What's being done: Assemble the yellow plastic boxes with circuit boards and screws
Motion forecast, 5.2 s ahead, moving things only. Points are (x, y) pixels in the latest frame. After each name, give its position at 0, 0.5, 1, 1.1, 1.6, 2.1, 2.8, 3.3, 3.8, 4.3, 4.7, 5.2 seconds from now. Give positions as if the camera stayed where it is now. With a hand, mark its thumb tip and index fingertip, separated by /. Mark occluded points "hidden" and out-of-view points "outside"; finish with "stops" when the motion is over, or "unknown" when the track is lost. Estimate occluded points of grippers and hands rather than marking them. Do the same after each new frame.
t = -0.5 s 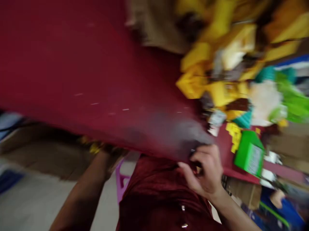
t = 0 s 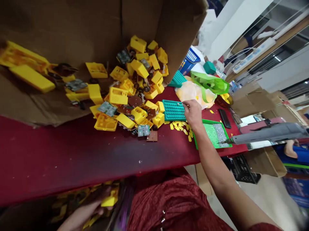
yellow plastic box with battery slot: (111, 196) (149, 196) (170, 124) (169, 119) (171, 128) (171, 131) (171, 130) (174, 141) (181, 143) (182, 143) (180, 141) (173, 139)
empty teal battery tray: (174, 110) (171, 111) (169, 111) (170, 111) (173, 112) (174, 111) (188, 82) (185, 85) stops
left hand: (116, 186)/(115, 193) (157, 178)/(159, 185) (175, 114)/(172, 118) (174, 109)/(171, 113) (177, 119)/(171, 125) (178, 123)/(172, 128) (172, 120)/(172, 125) (173, 134)/(174, 133) (183, 135)/(181, 136) (186, 137)/(182, 135) (182, 133)/(179, 133) (173, 132)/(171, 132)
right hand: (184, 104)/(181, 104) (180, 103)/(177, 102) (176, 102)/(173, 104) (179, 100)/(175, 101) (182, 103)/(180, 104) (181, 101)/(179, 101) (195, 89)/(194, 90) (186, 121)/(184, 122) (191, 137)/(187, 134) (182, 141)/(183, 140) (187, 136)/(185, 133) (185, 141)/(180, 140)

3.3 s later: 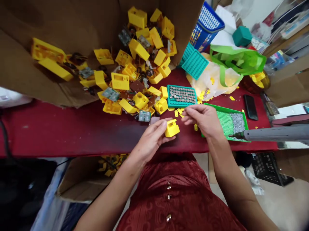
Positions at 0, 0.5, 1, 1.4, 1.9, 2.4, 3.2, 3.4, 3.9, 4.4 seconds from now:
yellow plastic box with battery slot: (172, 128) (179, 131) (182, 131) (179, 129) (171, 127) (173, 129) (175, 131) (173, 131) (170, 128) (168, 126)
left hand: (170, 121)/(174, 121) (181, 123)/(182, 124) (186, 125)/(184, 123) (181, 121)/(180, 121) (171, 119)/(171, 120) (173, 122)/(173, 121) (176, 123)/(176, 124) (177, 125)/(173, 123) (174, 122)/(170, 120) (179, 128)/(171, 119)
right hand: (186, 109)/(186, 109) (190, 126)/(187, 123) (182, 129)/(183, 128) (189, 125)/(187, 121) (187, 130)/(182, 128) (193, 132)/(190, 135) (179, 123)/(185, 125) (191, 108)/(191, 109) (180, 97)/(176, 100) (172, 125)/(172, 127)

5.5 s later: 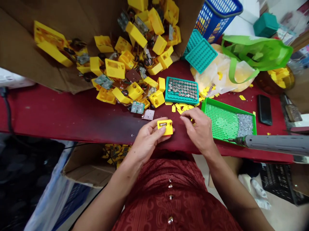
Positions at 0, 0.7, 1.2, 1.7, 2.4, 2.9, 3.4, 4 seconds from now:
yellow plastic box with battery slot: (165, 127) (165, 129) (160, 125) (159, 126) (165, 125) (166, 129) (169, 133) (178, 129)
small yellow battery cover: hidden hidden hidden (180, 122) (167, 122) (166, 127) (168, 131) (177, 128)
left hand: (169, 126)/(168, 119) (168, 127)/(168, 120) (165, 124)/(163, 117) (164, 125)/(161, 118) (169, 129)/(167, 115) (168, 126)/(169, 122) (173, 137)/(172, 126) (186, 133)/(179, 122)
right hand: (181, 116)/(178, 118) (171, 123)/(169, 125) (183, 106)/(178, 108) (183, 117)/(177, 118) (171, 123)/(171, 123) (170, 126)/(173, 127) (171, 133)/(171, 130) outside/(308, 164)

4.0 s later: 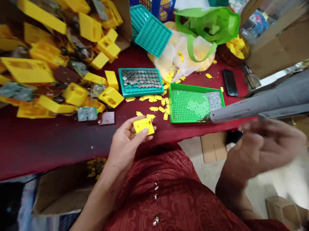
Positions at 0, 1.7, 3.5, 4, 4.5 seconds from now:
grey electric screwdriver: (266, 103) (248, 71) hidden hidden (221, 100)
yellow plastic box with battery slot: (144, 126) (162, 124) (169, 139) (74, 193) hidden
small yellow battery cover: (142, 125) (161, 122) hidden hidden hidden
left hand: (151, 128)/(145, 118) (169, 123)/(163, 117) (174, 133)/(177, 138) (86, 188)/(97, 178) (51, 120)/(42, 103)
right hand: (258, 135)/(255, 125) (208, 79)/(201, 74) unknown

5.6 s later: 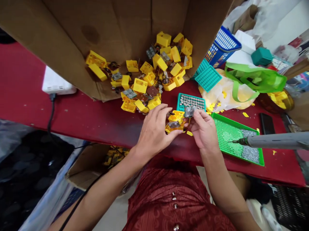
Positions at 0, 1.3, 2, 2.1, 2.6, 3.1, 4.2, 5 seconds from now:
yellow box with wired circuit board: (176, 120) (177, 131) (171, 109) stops
yellow box with wired circuit board: hidden (141, 81) (145, 127) (154, 128) (162, 141) (163, 143) (176, 144) (180, 147)
left hand: (179, 130)/(172, 112) (165, 97)/(143, 70) (145, 117)/(150, 114) (153, 116)/(158, 116) (171, 142)/(163, 132) (163, 137)/(163, 133) (175, 143)/(177, 138) (184, 152)/(180, 139)
right hand: (193, 111)/(192, 114) (172, 142)/(179, 125) (161, 147)/(158, 135) (165, 149)/(162, 145) (187, 147)/(182, 141) (187, 139)/(184, 140) (187, 143)/(185, 142) (185, 150)/(180, 153)

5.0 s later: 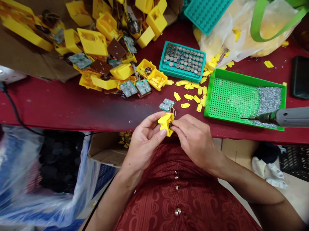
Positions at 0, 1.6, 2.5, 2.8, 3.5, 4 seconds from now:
left hand: (170, 130)/(166, 114) (172, 126)/(171, 112) (175, 126)/(174, 114) (176, 124)/(175, 112) (172, 121)/(174, 112) (181, 125)/(175, 113)
right hand: (174, 126)/(171, 129) (176, 128)/(173, 129) (181, 127)/(176, 130) (184, 128)/(178, 129) (180, 126)/(177, 125) (181, 127)/(177, 127)

